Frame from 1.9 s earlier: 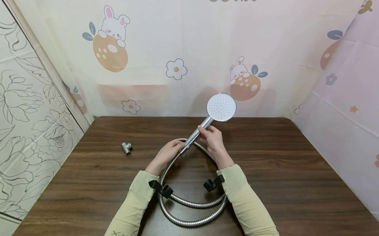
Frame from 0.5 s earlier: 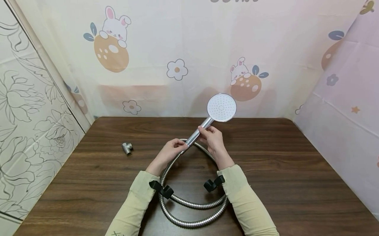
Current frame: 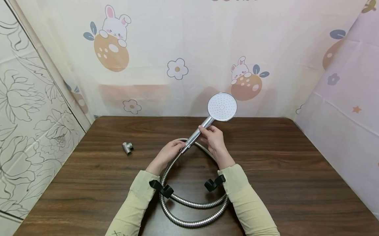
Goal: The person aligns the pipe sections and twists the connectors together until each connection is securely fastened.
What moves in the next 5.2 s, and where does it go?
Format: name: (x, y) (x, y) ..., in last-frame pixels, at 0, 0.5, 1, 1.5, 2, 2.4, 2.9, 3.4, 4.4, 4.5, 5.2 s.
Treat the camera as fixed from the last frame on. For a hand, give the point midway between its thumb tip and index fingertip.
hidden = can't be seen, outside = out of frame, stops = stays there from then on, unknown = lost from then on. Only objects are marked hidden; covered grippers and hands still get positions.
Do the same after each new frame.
chrome shower head with white face: (214, 115) (214, 115) (215, 115) (215, 116) (215, 115) (214, 115) (215, 116) (215, 117) (213, 123) (213, 124) (211, 126)

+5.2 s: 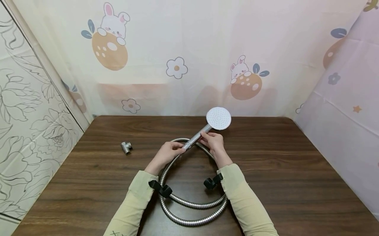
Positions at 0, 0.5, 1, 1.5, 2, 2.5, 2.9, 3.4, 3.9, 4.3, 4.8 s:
left hand: (191, 149) (193, 149) (193, 150) (192, 149) (191, 150) (188, 148) (182, 146) (171, 140) (160, 139) (154, 139) (147, 139)
right hand: (209, 133) (209, 135) (209, 137) (208, 137) (207, 138) (210, 137) (211, 135) (214, 136) (219, 137) (226, 137) (230, 138)

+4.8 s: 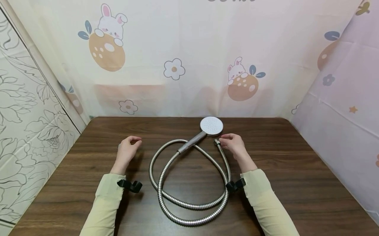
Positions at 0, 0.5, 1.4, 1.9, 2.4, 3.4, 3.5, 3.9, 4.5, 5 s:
small metal angle valve: (123, 148) (123, 148) (123, 148) (123, 145) (124, 145) (124, 145) (124, 144) (124, 142) (130, 138) (136, 137)
left hand: (145, 140) (140, 140) (131, 142) (127, 143) (128, 144) (129, 145) (129, 145) (129, 143) (134, 138) (141, 136)

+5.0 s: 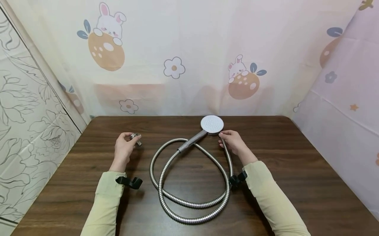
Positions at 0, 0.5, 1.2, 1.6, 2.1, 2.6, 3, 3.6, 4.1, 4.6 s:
small metal angle valve: (135, 138) (142, 135) (148, 133) (152, 133) (156, 135) (160, 134) (164, 135) (173, 134) (179, 135) (182, 132)
left hand: (141, 135) (147, 134) (153, 131) (158, 130) (163, 132) (166, 133) (170, 132) (180, 132) (186, 134) (190, 131)
right hand: (227, 134) (228, 135) (228, 131) (227, 130) (226, 130) (225, 130) (225, 130) (220, 130) (215, 131) (210, 132)

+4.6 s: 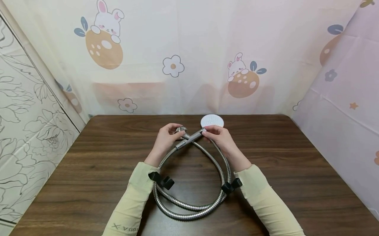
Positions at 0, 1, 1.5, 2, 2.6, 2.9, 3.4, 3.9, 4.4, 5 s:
right hand: (209, 131) (201, 135) (199, 136) stops

